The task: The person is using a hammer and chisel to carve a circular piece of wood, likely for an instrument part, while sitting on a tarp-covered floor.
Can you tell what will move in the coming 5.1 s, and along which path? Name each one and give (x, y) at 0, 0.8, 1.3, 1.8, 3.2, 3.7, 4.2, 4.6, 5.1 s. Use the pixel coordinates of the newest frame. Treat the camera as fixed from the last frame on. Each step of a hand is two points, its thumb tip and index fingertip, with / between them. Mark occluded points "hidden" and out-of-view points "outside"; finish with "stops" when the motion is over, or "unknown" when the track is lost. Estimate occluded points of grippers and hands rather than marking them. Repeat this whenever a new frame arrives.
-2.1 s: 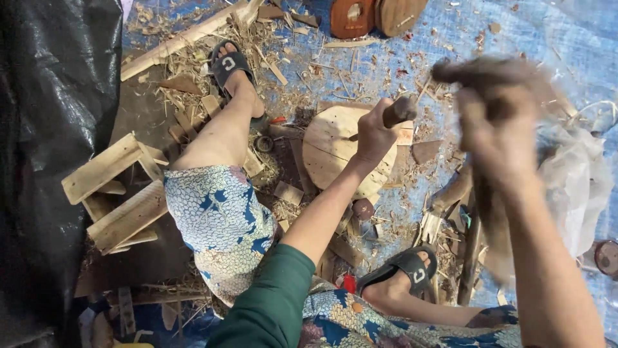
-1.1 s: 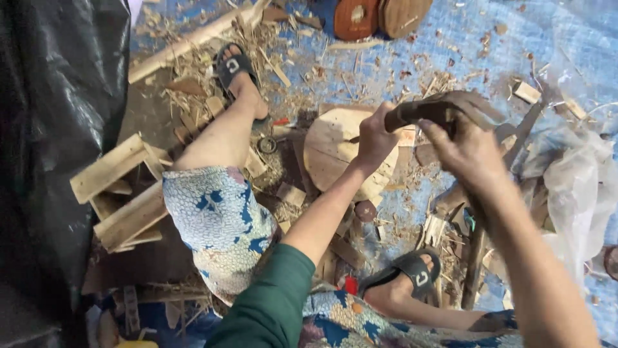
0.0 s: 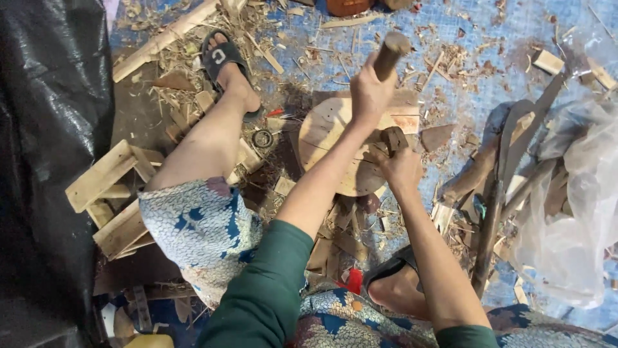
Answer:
claw hammer with long wooden handle: (398, 155) (385, 151) (417, 188) (422, 216) (400, 204) (418, 222) (418, 221) stops
wooden-handled chisel: (377, 77) (353, 70) (344, 60) (296, 134) (351, 110) (400, 166) (403, 163) (404, 160) (405, 157)
round pale wooden disc: (346, 147) (354, 169) (348, 158) (349, 156) (351, 147) stops
left hand: (396, 70)/(388, 56) (359, 69)/(355, 61) (368, 45)/(363, 41) (308, 134)/(302, 135) (386, 104)/(377, 88) (424, 174)/(436, 169) (432, 172)/(441, 163) (432, 170)/(438, 160) (433, 164)/(438, 155)
right hand: (373, 153)/(394, 159) (371, 152)/(381, 132) (402, 140)/(413, 129) (446, 164)/(443, 170) (435, 157)/(433, 162) (468, 174)/(459, 187) (461, 177)/(450, 192) (457, 177)/(447, 190) (457, 177)/(448, 189)

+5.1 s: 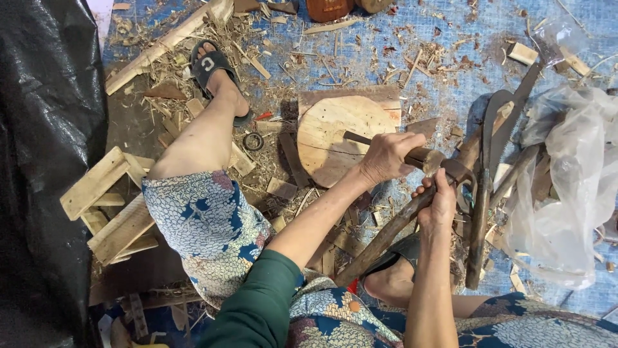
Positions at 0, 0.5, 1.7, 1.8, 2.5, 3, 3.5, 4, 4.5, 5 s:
claw hammer with long wooden handle: (413, 209) (419, 194) (443, 160) (439, 164) (403, 202) (404, 195) (398, 197) (397, 208) (381, 223) (388, 227)
wooden-handled chisel: (394, 150) (366, 124) (344, 127) (343, 128) (386, 147) (294, 113) (287, 152) (299, 144) (303, 157) (307, 161)
round pale wooden disc: (346, 142) (346, 142) (346, 142) (346, 142) (346, 142) (340, 144) (343, 145) (356, 142) (361, 143) (365, 148)
left hand: (422, 155)/(425, 146) (396, 121)/(392, 116) (370, 116)/(362, 119) (368, 115)/(358, 118) (411, 160)/(413, 144) (309, 100)/(303, 99) (299, 137)/(294, 145) (314, 124)/(310, 129) (313, 154)/(313, 158) (320, 163)/(317, 165)
right hand: (446, 167)/(439, 179) (441, 149)/(425, 161) (394, 118)/(405, 117) (409, 119)/(419, 120) (387, 169)/(390, 173) (389, 142)/(388, 152) (411, 155)/(419, 148) (412, 171)/(423, 166) (411, 191)/(415, 187) (405, 191)/(414, 188)

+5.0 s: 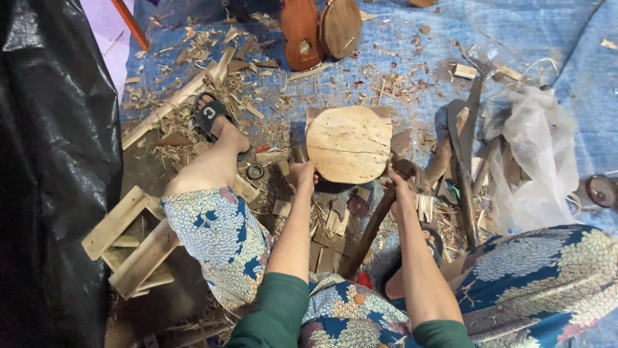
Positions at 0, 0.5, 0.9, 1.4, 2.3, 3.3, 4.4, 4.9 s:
claw hammer with long wooden handle: (382, 211) (380, 213) (393, 206) (413, 203) (411, 203) (404, 198) stops
wooden-handled chisel: (301, 164) (310, 177) (294, 153) (381, 149) (380, 144) (364, 125) (375, 137) (373, 131)
round pale wooden disc: (349, 145) (348, 149) (347, 146) (334, 109) stops
left hand: (313, 164)/(311, 168) (323, 173)/(318, 177) (306, 142)/(300, 142) (400, 155)/(405, 143) (402, 144)/(404, 138) (387, 125)/(384, 119) (395, 139)/(397, 133) (395, 129)/(394, 126)
right hand: (390, 174)/(397, 172) (386, 179)/(393, 177) (422, 167)/(420, 172) (454, 161)/(458, 174) (443, 166)/(447, 179) (429, 155)/(434, 170) (423, 157)/(428, 170) (421, 157)/(427, 171)

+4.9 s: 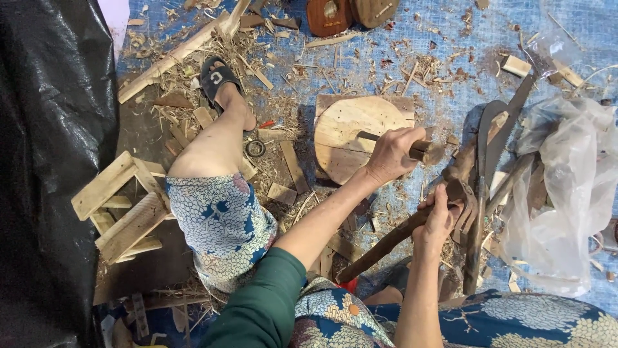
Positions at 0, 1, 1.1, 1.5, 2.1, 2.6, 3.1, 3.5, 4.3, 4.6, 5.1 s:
claw hammer with long wooden handle: (413, 223) (413, 221) (413, 221) (415, 212) (473, 148) (473, 151) (474, 148) (449, 164) (405, 214) (412, 232) (444, 237)
wooden-handled chisel: (398, 145) (399, 144) (399, 144) (391, 129) (377, 125) (377, 128) (378, 124) (375, 137) (403, 151) (411, 165) (406, 155)
left hand: (423, 147)/(423, 145) (424, 147)/(423, 143) (423, 147)/(423, 141) (418, 126)/(414, 124) (406, 115)/(397, 112) (402, 120)/(397, 112) (400, 124)/(392, 104) (400, 126)/(394, 113) (428, 159)/(425, 145) (439, 177)/(435, 160) (437, 157)/(428, 154)
right hand: (445, 182)/(447, 196) (447, 178)/(439, 195) (448, 177)/(433, 196) (456, 165)/(434, 182) (426, 94)/(437, 93) (419, 103)/(430, 104) (436, 103)/(449, 105) (418, 109)/(434, 110) (419, 160)/(417, 173) (436, 180)/(431, 192) (499, 195)/(473, 205)

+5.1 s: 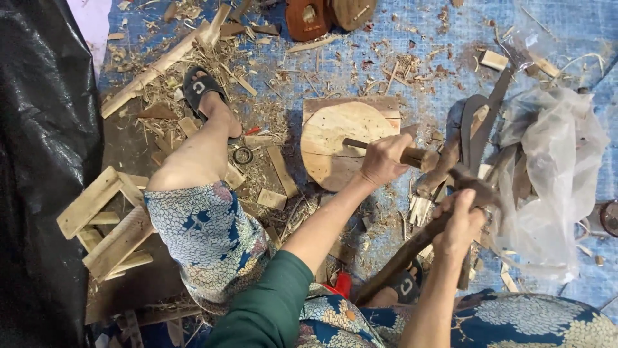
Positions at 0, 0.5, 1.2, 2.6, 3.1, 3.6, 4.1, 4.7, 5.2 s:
claw hammer with long wooden handle: (430, 230) (410, 205) (445, 165) (407, 214) (427, 213) (420, 203) (420, 214) (416, 213) (412, 214)
wooden-handled chisel: (388, 152) (354, 129) (355, 125) (388, 155) (377, 145) (368, 145) (288, 116) (289, 145) (384, 164)
left hand: (419, 152)/(409, 149) (377, 125)/(372, 109) (379, 118)/(370, 122) (416, 161)/(407, 151) (406, 139)/(396, 140) (394, 147)/(391, 140) (301, 92)/(301, 101) (301, 129)/(295, 130) (406, 164)/(410, 165)
right hand: (478, 185)/(454, 197) (408, 157)/(415, 158) (429, 122)/(430, 126) (467, 159)/(442, 161) (481, 175)/(461, 172) (434, 164)/(430, 175) (490, 168)/(467, 178) (482, 172)/(461, 181) (482, 173)/(460, 181)

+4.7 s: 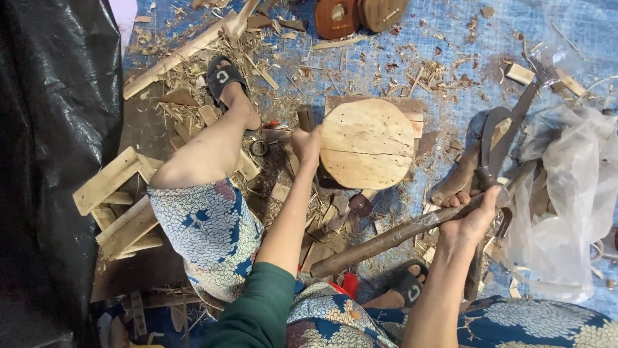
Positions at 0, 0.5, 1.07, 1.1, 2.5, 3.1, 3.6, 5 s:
claw hammer with long wooden handle: (430, 221) (425, 222) (429, 223) (429, 223) (458, 165) (468, 162) (483, 162) (417, 211)
wooden-handled chisel: (307, 140) (403, 169) (403, 161) (403, 160) (380, 121) (381, 124) (378, 115) (402, 139)
left hand: (321, 125)/(314, 126) (425, 171)/(430, 172) (424, 168)/(431, 162) (424, 167)/(431, 161) (409, 114)/(406, 106) (407, 118)/(405, 108) (399, 117)/(396, 91) (428, 145)/(425, 130)
right hand: (504, 187)/(480, 193) (504, 187)/(480, 193) (505, 190)/(480, 195) (505, 190)/(479, 195) (434, 113)/(424, 100) (430, 113)/(435, 107) (486, 99)/(489, 101) (414, 148)/(411, 161)

